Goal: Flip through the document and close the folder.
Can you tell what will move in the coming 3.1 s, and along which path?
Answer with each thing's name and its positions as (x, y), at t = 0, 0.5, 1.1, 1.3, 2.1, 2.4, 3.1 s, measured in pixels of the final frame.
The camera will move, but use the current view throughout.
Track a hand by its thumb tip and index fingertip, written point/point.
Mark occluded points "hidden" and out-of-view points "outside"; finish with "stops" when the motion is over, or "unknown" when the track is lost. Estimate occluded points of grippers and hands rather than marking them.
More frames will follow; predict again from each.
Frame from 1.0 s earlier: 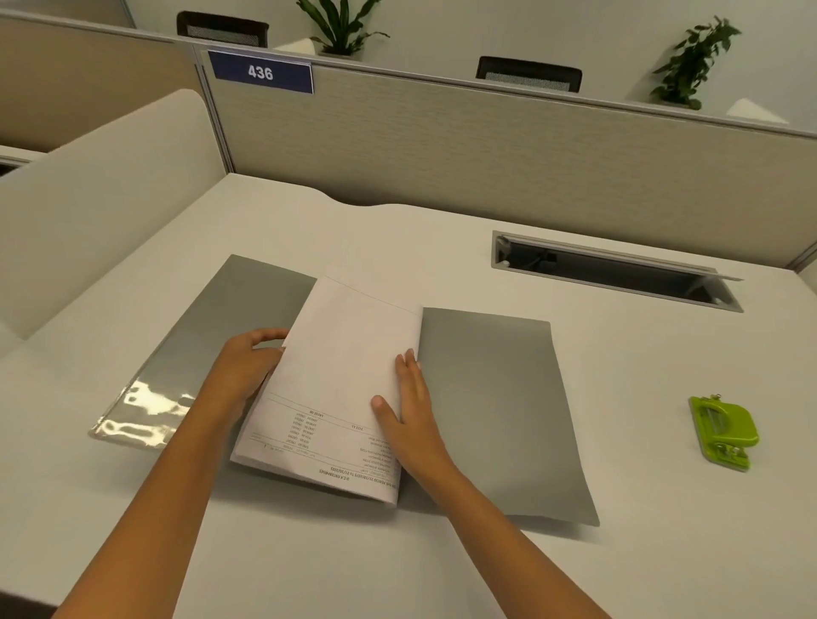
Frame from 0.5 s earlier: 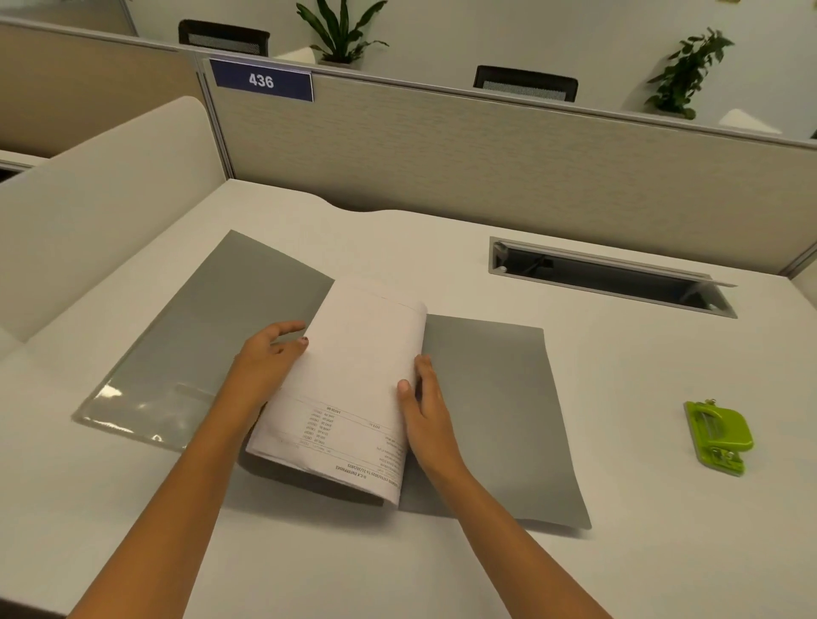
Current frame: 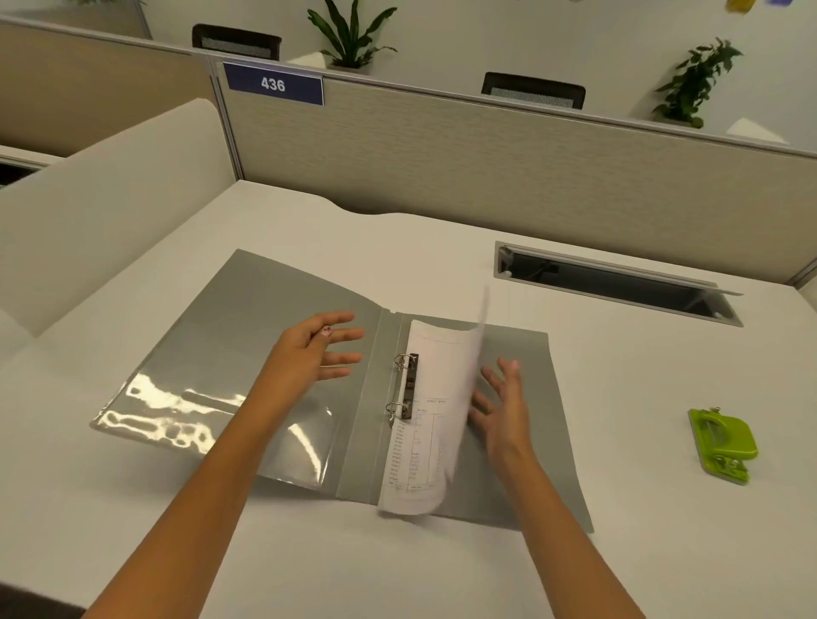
grey ring binder folder: (364, 402) (364, 403) (366, 405) (366, 404) (406, 413) (470, 399) (520, 419)
printed white paper document: (437, 411) (469, 422) (470, 422) (471, 423) (480, 431) (501, 456) hidden
left hand: (324, 329)/(350, 317) (217, 299)/(214, 277) (198, 311)/(169, 317) (186, 315)/(174, 327) (381, 289)/(410, 288) (474, 331)/(460, 299) (525, 432)/(525, 388)
right hand: (508, 363)/(490, 360) (515, 400)/(508, 401) (519, 406)/(510, 407) (518, 407)/(510, 408) (536, 408)/(521, 414) (567, 396)/(537, 406) (595, 421)/(599, 413)

